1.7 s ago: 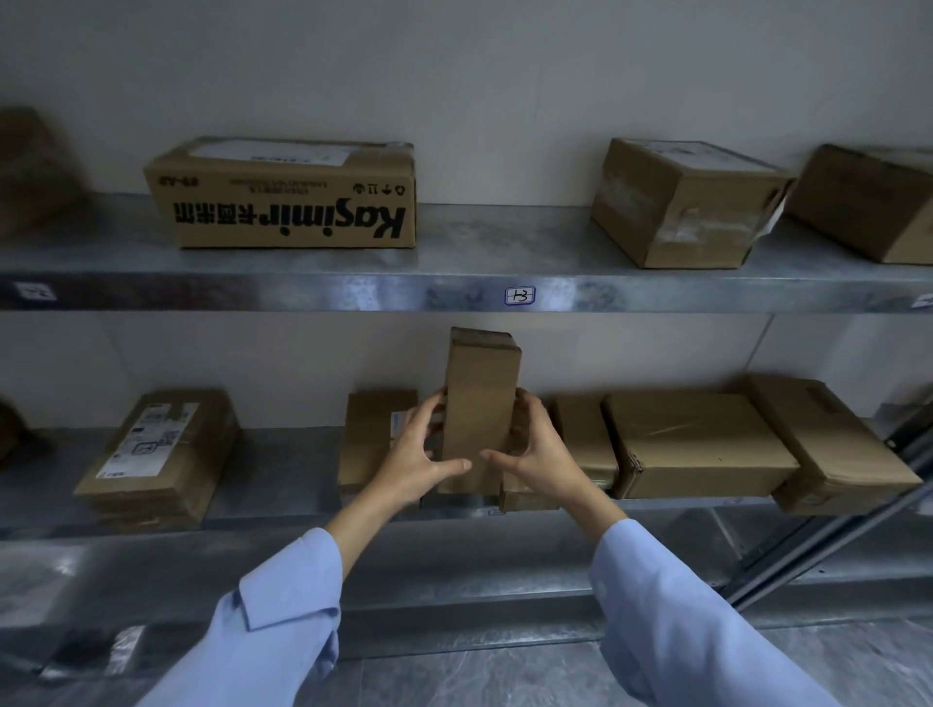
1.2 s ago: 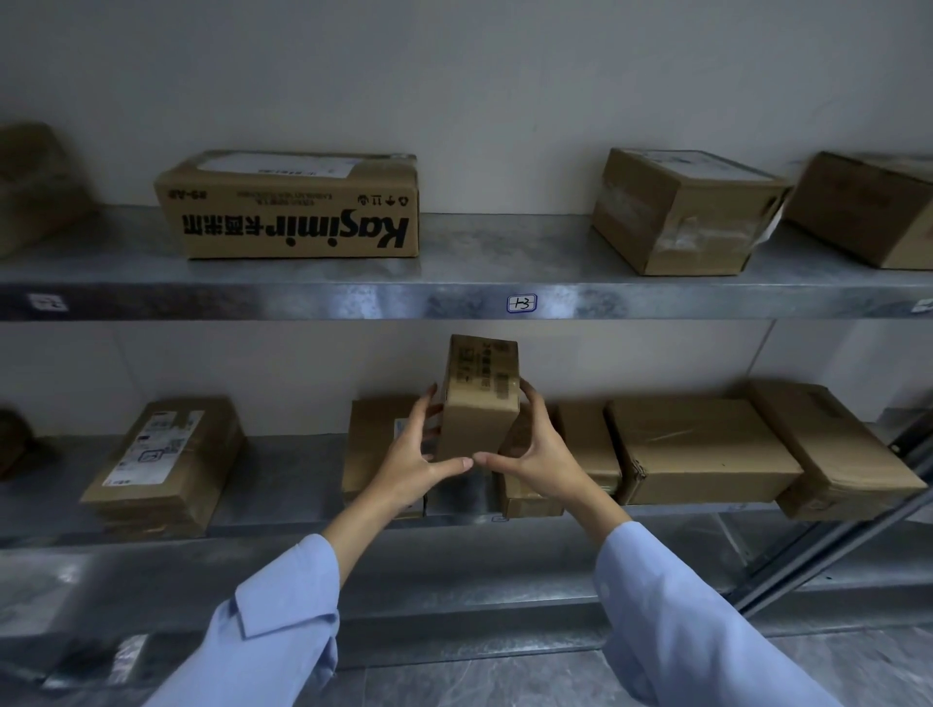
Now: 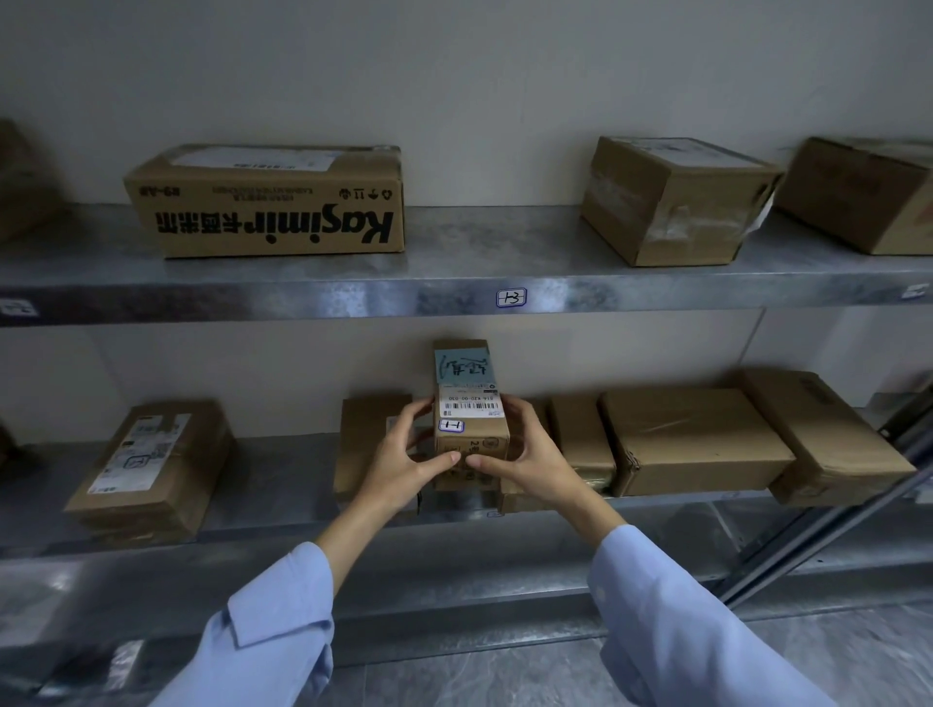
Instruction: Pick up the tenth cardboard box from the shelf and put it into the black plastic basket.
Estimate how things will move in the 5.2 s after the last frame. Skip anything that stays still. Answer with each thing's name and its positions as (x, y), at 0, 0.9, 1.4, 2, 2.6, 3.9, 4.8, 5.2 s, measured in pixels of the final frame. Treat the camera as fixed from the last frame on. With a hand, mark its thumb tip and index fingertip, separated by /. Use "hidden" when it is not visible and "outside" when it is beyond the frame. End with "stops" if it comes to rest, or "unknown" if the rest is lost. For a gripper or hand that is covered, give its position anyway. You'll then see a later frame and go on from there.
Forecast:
long narrow cardboard box with blue note: (469, 408) (482, 425) (458, 395) (468, 394) (472, 418) (500, 403) (715, 588) outside
left hand: (463, 457)/(443, 397) (440, 424)/(412, 364) (407, 407)/(382, 368) (401, 419)/(384, 374) (397, 449)/(384, 392) (467, 490)/(454, 411) (629, 658)/(661, 556) outside
right hand: (472, 464)/(496, 403) (525, 472)/(527, 407) (540, 427)/(557, 394) (519, 426)/(547, 381) (519, 441)/(547, 385) (522, 442)/(551, 381) (751, 658)/(769, 629) outside

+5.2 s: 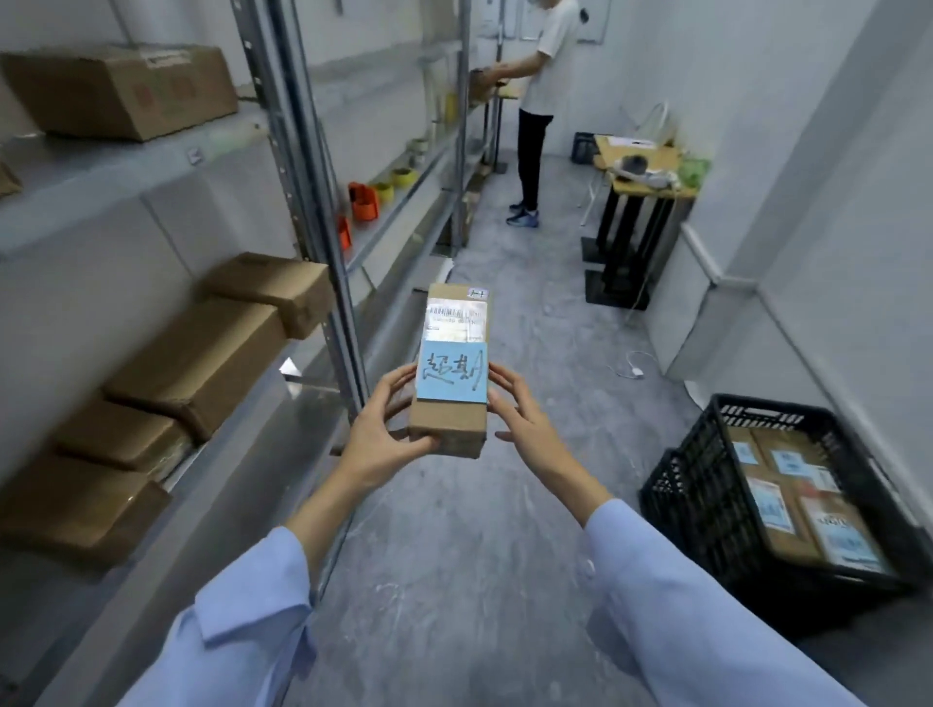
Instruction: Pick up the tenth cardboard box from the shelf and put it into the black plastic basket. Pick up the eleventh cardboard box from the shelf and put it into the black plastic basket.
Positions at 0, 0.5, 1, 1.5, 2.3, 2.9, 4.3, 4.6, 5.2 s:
long narrow cardboard box with blue note: (452, 369) (720, 385) (861, 419) (855, 386) (761, 430) (764, 419) hidden hidden hidden
left hand: (449, 437)/(421, 365) (716, 439)/(691, 373) (842, 459)/(840, 406) (838, 407)/(824, 378) (758, 404)/(745, 388) (769, 399)/(757, 380) (618, 328)/(574, 296) (440, 432)/(363, 407) (150, 633)/(1, 657)
right hand: (485, 384)/(485, 361) (752, 401)/(741, 380) (882, 443)/(884, 422) (868, 408)/(874, 397) (779, 442)/(779, 435) (785, 426)/(784, 417) (627, 312)/(593, 281) (480, 361)/(434, 315) (220, 482)/(173, 439)

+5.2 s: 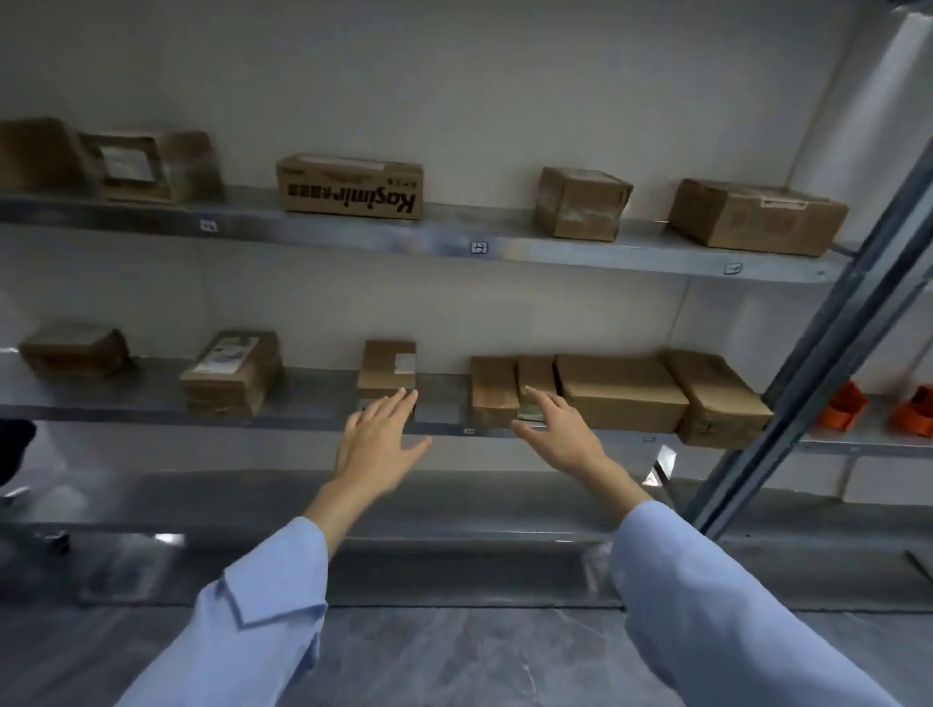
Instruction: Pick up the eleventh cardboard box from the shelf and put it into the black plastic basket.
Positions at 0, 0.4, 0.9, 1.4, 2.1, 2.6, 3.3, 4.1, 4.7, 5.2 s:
small taped cardboard box with white label: (493, 389) (493, 389) (493, 389) (492, 383) (478, 380) (472, 377) (477, 352) (482, 343) (478, 366) (479, 359)
left hand: (430, 430)/(412, 382) (450, 390)/(434, 356) (489, 404)/(468, 370) (490, 414)/(480, 382) (470, 418)/(462, 389) (471, 409)/(457, 378) (469, 381)/(454, 343) (475, 373)/(459, 349) (467, 415)/(459, 386) (470, 406)/(463, 379)
right hand: (513, 420)/(527, 385) (502, 389)/(511, 363) (505, 395)/(508, 374) (505, 402)/(505, 380) (490, 411)/(490, 386) (481, 413)/(486, 383) (484, 390)/(502, 357) (482, 376)/(496, 354) (488, 420)/(494, 396) (490, 404)/(494, 385)

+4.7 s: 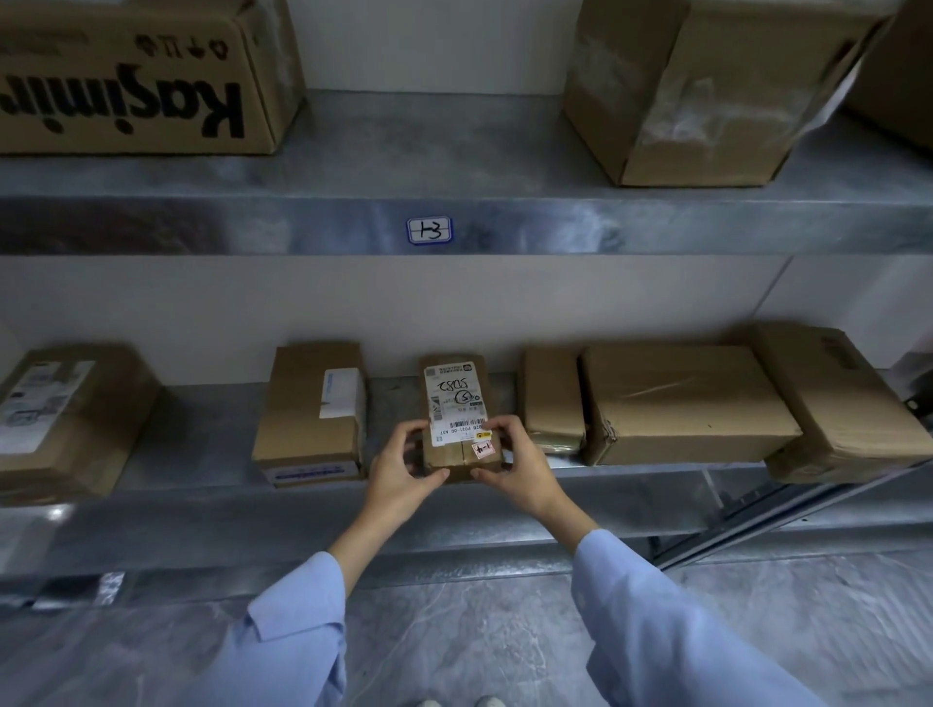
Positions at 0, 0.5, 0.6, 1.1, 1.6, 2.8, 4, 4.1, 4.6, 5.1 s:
short small cardboard box with blue note: (553, 398) (553, 398) (553, 398) (553, 398) (543, 392) (536, 356) (523, 356) (529, 360) (527, 370) (505, 353)
left hand: (447, 476)/(432, 427) (450, 464)/(436, 416) (459, 453)/(441, 405) (521, 442)/(505, 386) (521, 442)/(506, 388) (522, 407)/(501, 342) (515, 402)/(490, 340) (512, 404)/(495, 346) (488, 383)/(467, 305) (467, 370)/(448, 324)
right hand: (480, 478)/(489, 433) (483, 458)/(489, 422) (497, 445)/(503, 410) (542, 439)/(563, 394) (544, 442)/(562, 389) (537, 409)/(573, 353) (519, 412)/(553, 343) (519, 415)/(555, 348) (548, 421)/(567, 348) (564, 386)/(595, 352)

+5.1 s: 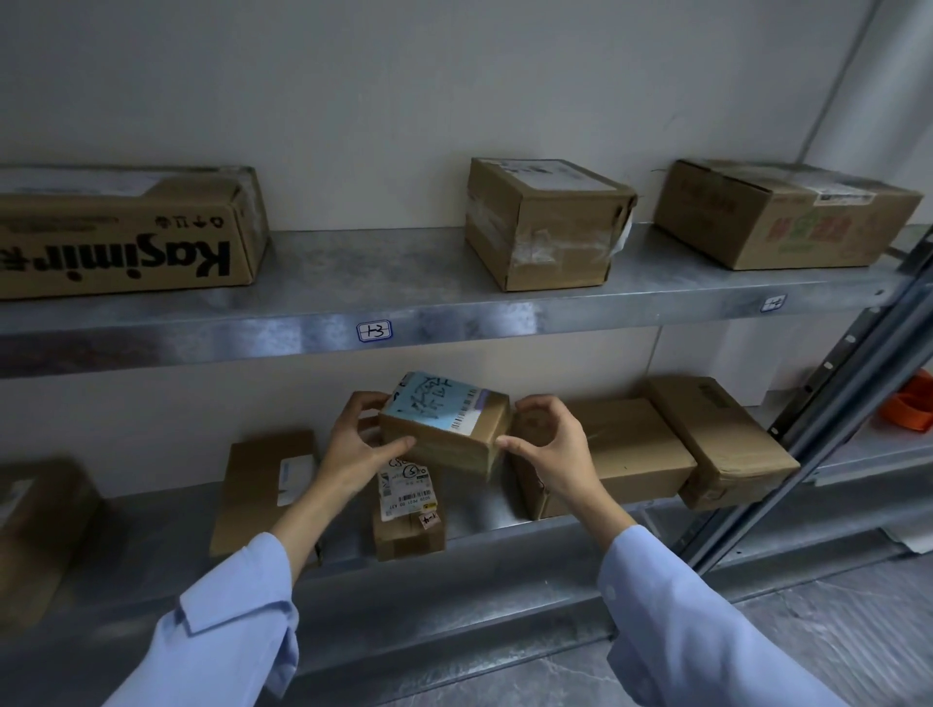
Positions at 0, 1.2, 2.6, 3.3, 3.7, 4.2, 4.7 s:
short small cardboard box with blue note: (445, 421) (433, 428) (500, 482) outside hidden hidden hidden
left hand: (413, 440)/(394, 403) (387, 459)/(371, 400) (482, 550)/(472, 466) outside outside unknown
right hand: (496, 444)/(518, 413) (458, 454)/(486, 394) (532, 519)/(540, 478) outside unknown

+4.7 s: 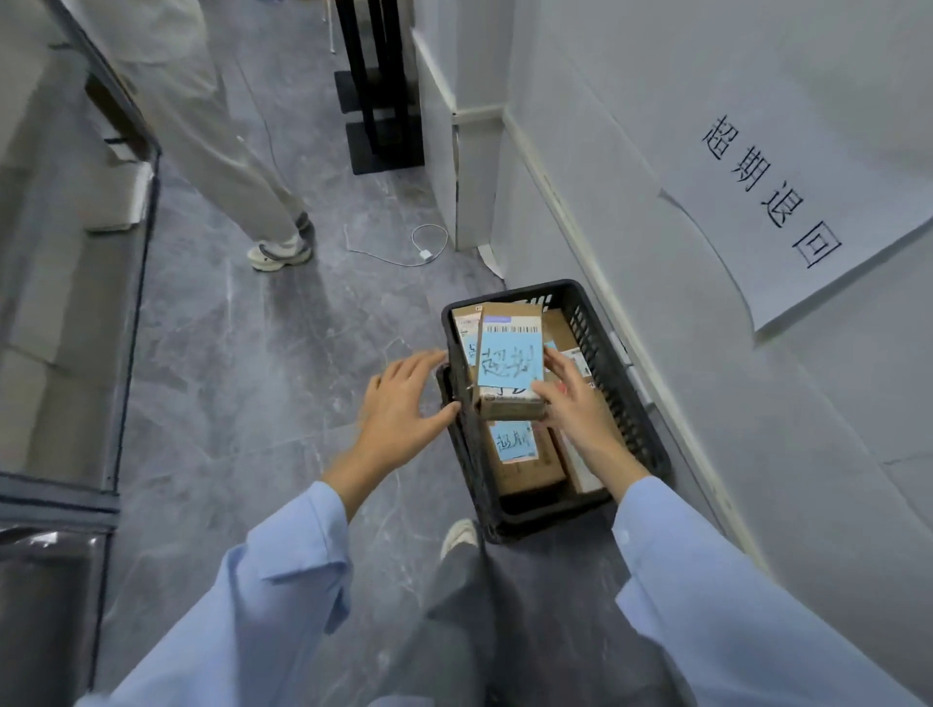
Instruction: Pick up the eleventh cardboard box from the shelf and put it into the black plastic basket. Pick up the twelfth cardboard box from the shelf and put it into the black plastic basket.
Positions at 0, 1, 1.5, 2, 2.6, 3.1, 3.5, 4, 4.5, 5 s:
short small cardboard box with blue note: (510, 360) (515, 334) (518, 322) hidden hidden hidden hidden hidden hidden hidden
left hand: (458, 399)/(446, 348) (466, 327)/(451, 304) (463, 319)/(443, 296) (293, 352)/(233, 317) unknown
right hand: (535, 383)/(543, 349) (533, 346)/(530, 330) (526, 326)/(531, 310) (358, 318)/(350, 276) outside outside outside outside outside outside

